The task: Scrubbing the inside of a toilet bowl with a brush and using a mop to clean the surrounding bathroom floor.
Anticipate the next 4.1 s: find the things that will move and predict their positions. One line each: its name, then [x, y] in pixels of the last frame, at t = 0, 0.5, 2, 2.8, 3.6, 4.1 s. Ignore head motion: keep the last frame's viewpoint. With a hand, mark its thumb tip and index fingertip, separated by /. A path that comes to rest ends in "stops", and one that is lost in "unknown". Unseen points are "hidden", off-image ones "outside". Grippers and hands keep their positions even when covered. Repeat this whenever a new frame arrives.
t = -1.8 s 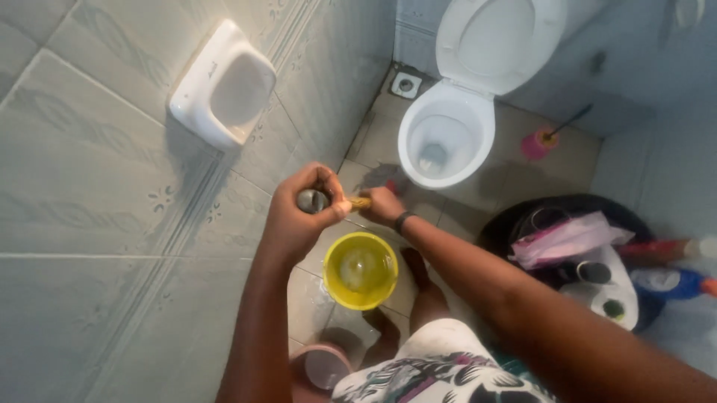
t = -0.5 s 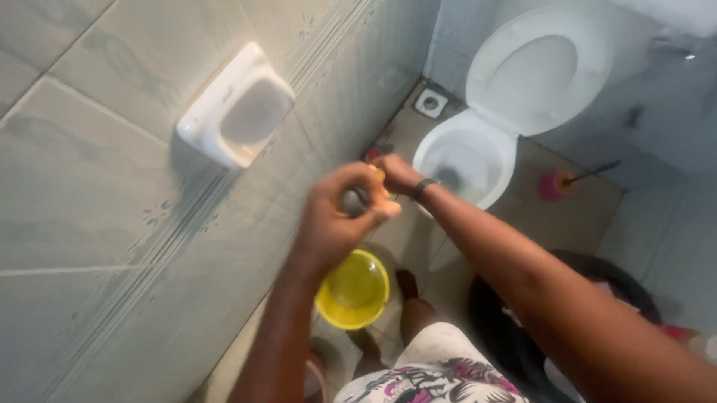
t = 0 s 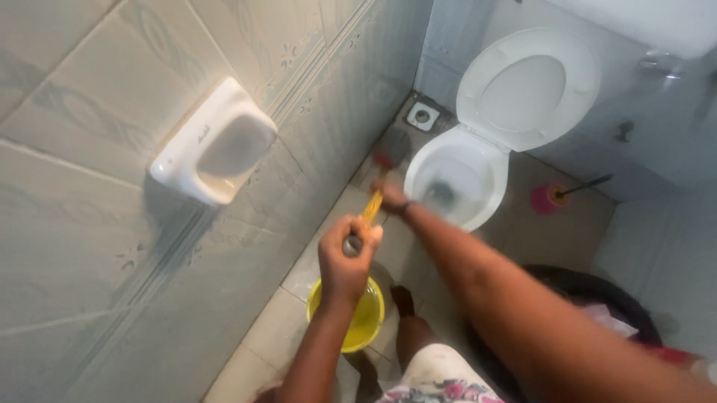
string mop with yellow handle and red head: [374, 203] [373, 242] [601, 192] [580, 196] [418, 248] [318, 243]
left hand: [376, 228]/[360, 237] [378, 243]/[366, 245] [683, 215]/[697, 210] [642, 184]/[657, 170] [417, 290]/[419, 248] [397, 271]/[384, 252]
right hand: [372, 197]/[371, 191] [353, 242]/[358, 238] [551, 191]/[547, 194] [538, 201]/[538, 203] [409, 258]/[412, 254] [350, 275]/[339, 254]

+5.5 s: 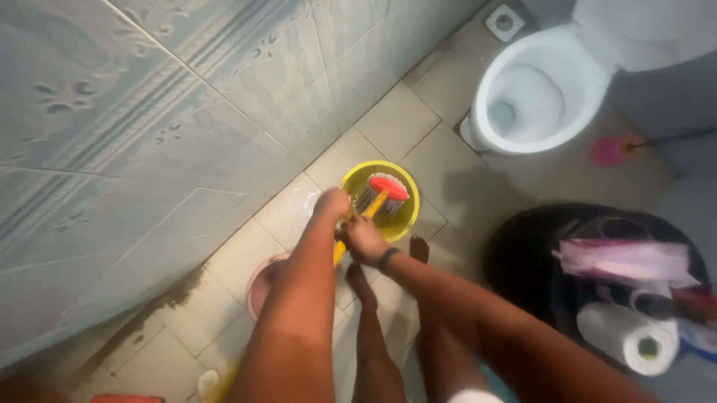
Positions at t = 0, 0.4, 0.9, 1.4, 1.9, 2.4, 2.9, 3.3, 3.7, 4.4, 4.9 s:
string mop with yellow handle and red head: [343, 243] [369, 268] [381, 263] [392, 254] [394, 247] [411, 250] [416, 246] [417, 241] [419, 239] [412, 232] [408, 242]
left hand: [348, 195]/[343, 197] [361, 225]/[361, 225] [377, 221]/[375, 225] [387, 227]/[383, 223] [352, 182]/[380, 182] [376, 207]/[392, 204] [378, 216]/[401, 207] [388, 190]/[401, 193] [393, 186]/[403, 192] [380, 197]/[403, 195] [372, 217]/[396, 209]
right hand: [346, 239]/[337, 238] [365, 232]/[361, 228] [382, 217]/[378, 215] [380, 195]/[380, 197] [383, 211]/[381, 215] [398, 192]/[382, 201] [400, 171]/[386, 175] [391, 181]/[390, 183] [383, 182]/[390, 179] [401, 167]/[371, 179] [386, 176]/[380, 180]

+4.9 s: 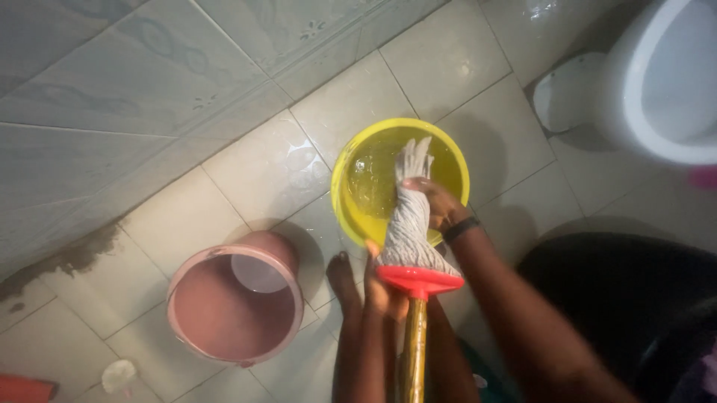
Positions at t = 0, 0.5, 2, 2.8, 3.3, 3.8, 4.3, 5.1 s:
string mop with yellow handle and red head: [418, 300] [433, 300] [443, 303] [463, 312] [462, 316] [449, 306] [410, 258] [447, 201]
left hand: [370, 244]/[412, 239] [408, 225]/[422, 228] [417, 201]/[415, 196] [436, 222]/[436, 228] [427, 228]/[423, 234] [417, 211]/[412, 203] [379, 115]/[375, 117] [440, 217]/[430, 217]
right hand: [410, 180]/[397, 179] [395, 193]/[398, 193] [399, 189]/[391, 193] [397, 185]/[390, 165] [389, 179]/[398, 192] [402, 164]/[393, 160] [476, 239]/[408, 232] [502, 141]/[523, 128]

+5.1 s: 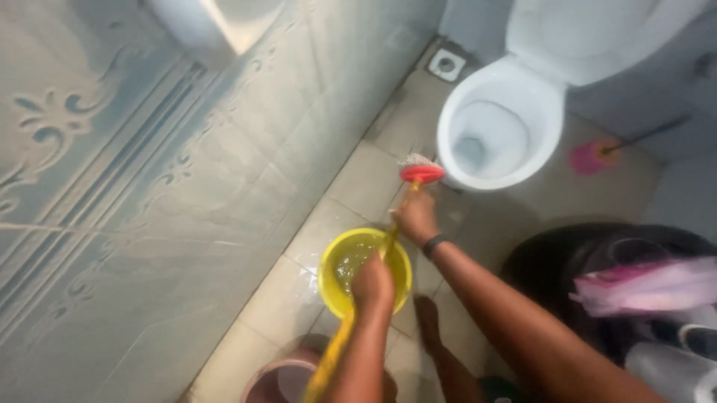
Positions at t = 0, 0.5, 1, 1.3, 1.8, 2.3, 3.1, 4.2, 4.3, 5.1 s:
string mop with yellow handle and red head: [383, 252] [346, 249] [355, 273] [426, 251] [441, 261] [402, 204] [431, 114] [455, 54] [456, 43] [459, 21]
left hand: [383, 262]/[380, 265] [407, 235]/[403, 231] [242, 243]/[306, 228] outside/[354, 372] [412, 164]/[433, 206] [401, 95]/[387, 166] [506, 11]/[466, 51] outside outside outside
right hand: [391, 208]/[399, 197] [363, 255]/[350, 246] [369, 275]/[366, 264] [406, 237]/[409, 234] [430, 259]/[435, 253] [395, 208]/[395, 207] [407, 140]/[411, 139] [453, 86]/[455, 84] [451, 79]/[452, 77] [445, 77]/[450, 67]

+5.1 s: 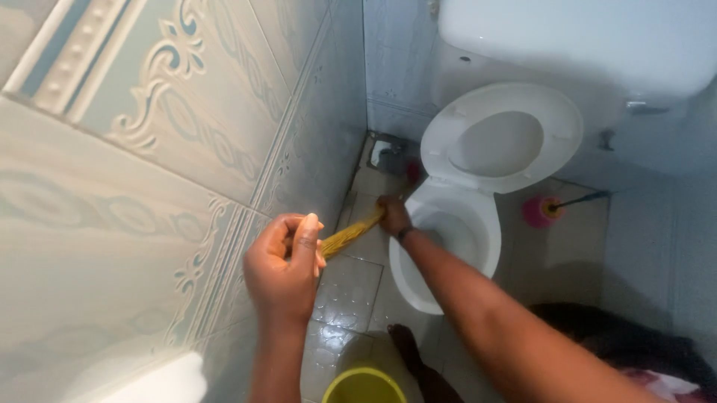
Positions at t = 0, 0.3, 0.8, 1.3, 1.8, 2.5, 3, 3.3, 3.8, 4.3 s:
string mop with yellow handle and red head: [365, 224] [345, 277] outside outside [383, 310] [372, 196] [357, 229] [367, 197] [368, 196] [368, 227]
left hand: [315, 218]/[320, 230] [321, 301]/[324, 315] outside outside outside [361, 204]/[364, 210] [336, 172]/[341, 185] [322, 205]/[327, 184] [352, 217]/[357, 206] [344, 172]/[354, 169]
right hand: [378, 215]/[378, 205] [346, 260]/[345, 258] [356, 382]/[361, 366] [377, 400]/[383, 383] [373, 252]/[370, 248] [370, 192]/[369, 184] [353, 239]/[350, 230] [364, 195]/[359, 190] [366, 192]/[365, 185] [359, 239]/[358, 231]

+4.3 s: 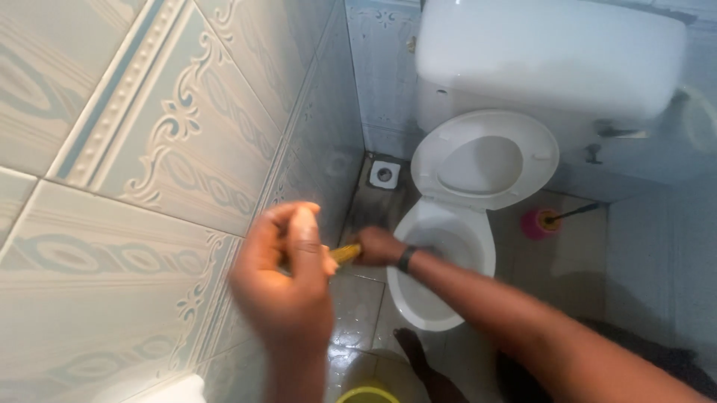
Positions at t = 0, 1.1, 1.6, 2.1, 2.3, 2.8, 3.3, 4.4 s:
string mop with yellow handle and red head: [351, 252] [369, 246] [362, 243] [351, 252] [349, 245] [382, 242] [369, 256] [328, 391]
left hand: [304, 216]/[316, 212] [342, 318]/[351, 306] [344, 299]/[350, 289] [305, 328]/[313, 316] [298, 301]/[303, 283] [372, 310]/[382, 302] [340, 322]/[357, 313] outside
right hand: [351, 259]/[350, 251] [366, 227]/[365, 227] [376, 217]/[370, 218] [357, 229]/[354, 225] [360, 226]/[356, 221] [386, 219]/[383, 215] [371, 238]/[370, 234] [341, 320]/[337, 318]

